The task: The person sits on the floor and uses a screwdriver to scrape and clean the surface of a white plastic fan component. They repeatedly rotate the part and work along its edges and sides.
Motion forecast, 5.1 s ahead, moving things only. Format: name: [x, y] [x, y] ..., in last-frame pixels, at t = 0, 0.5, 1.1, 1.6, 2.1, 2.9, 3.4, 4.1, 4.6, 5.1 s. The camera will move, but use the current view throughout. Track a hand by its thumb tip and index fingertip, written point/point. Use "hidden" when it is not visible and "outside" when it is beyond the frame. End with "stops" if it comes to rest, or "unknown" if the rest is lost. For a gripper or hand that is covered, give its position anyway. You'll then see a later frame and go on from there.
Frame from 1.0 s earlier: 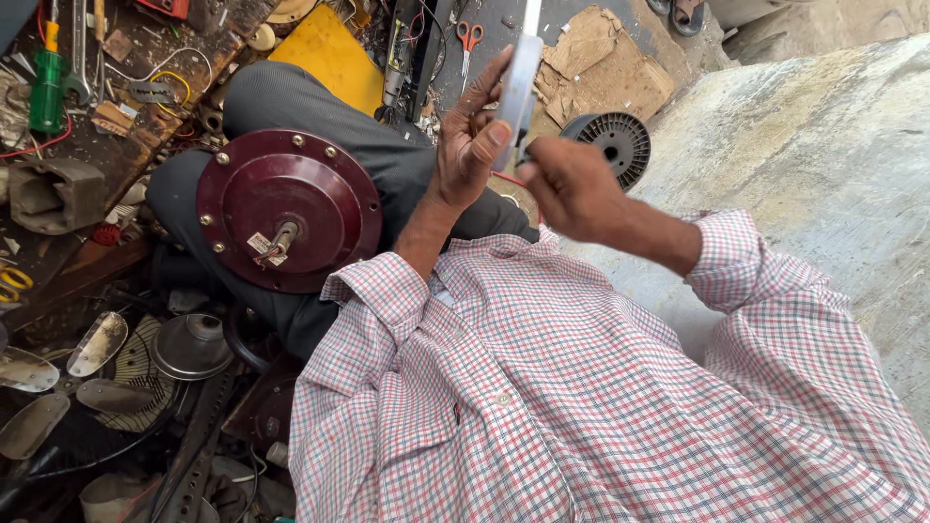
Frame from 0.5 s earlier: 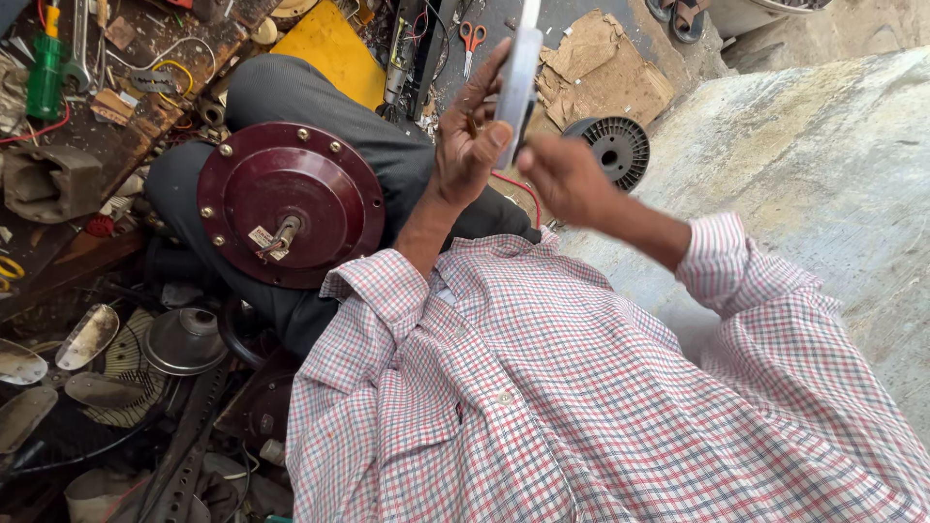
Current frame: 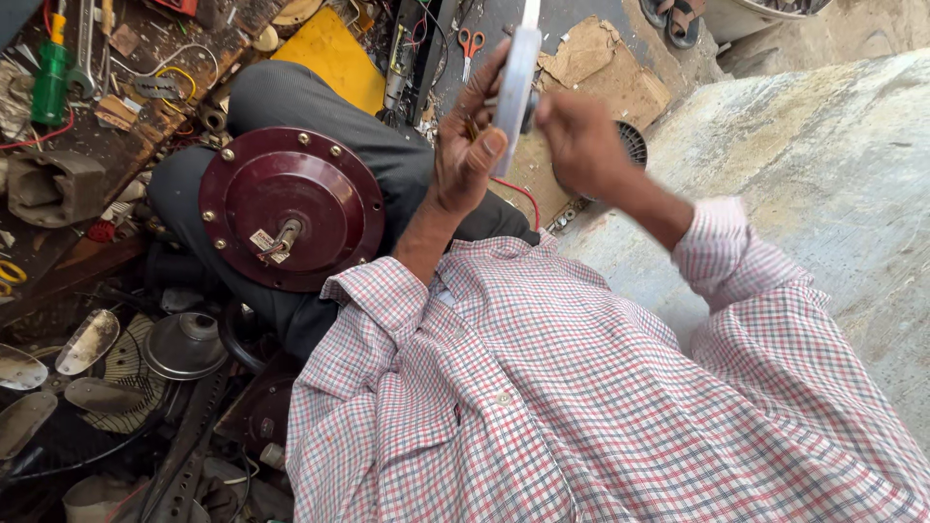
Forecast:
left hand: [499, 140]/[500, 53] [502, 144]/[504, 60] [505, 138]/[510, 61] [502, 136]/[507, 56] [488, 132]/[490, 47] [498, 136]/[508, 65] [489, 132]/[496, 56] [494, 130]/[503, 57] [496, 144]/[512, 67] [497, 130]/[508, 58]
right hand: [534, 105]/[539, 126] [556, 42]/[566, 74] [564, 50]/[570, 82] [534, 148]/[542, 170] [515, 143]/[521, 167] [538, 139]/[543, 166] [518, 139]/[526, 159] [523, 147]/[531, 171] [564, 59]/[566, 92] [534, 153]/[544, 175]

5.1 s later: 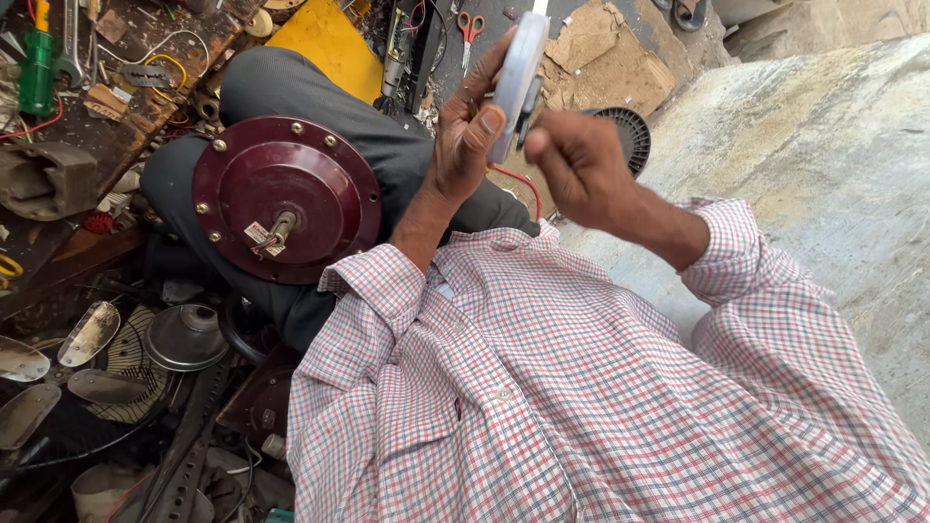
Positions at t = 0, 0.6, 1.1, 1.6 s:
left hand: [496, 117]/[507, 42] [489, 119]/[497, 40] [489, 115]/[497, 36] [504, 134]/[513, 53]
right hand: [533, 140]/[544, 163] [544, 28]/[540, 66] [514, 154]/[526, 178] [577, 32]/[570, 76]

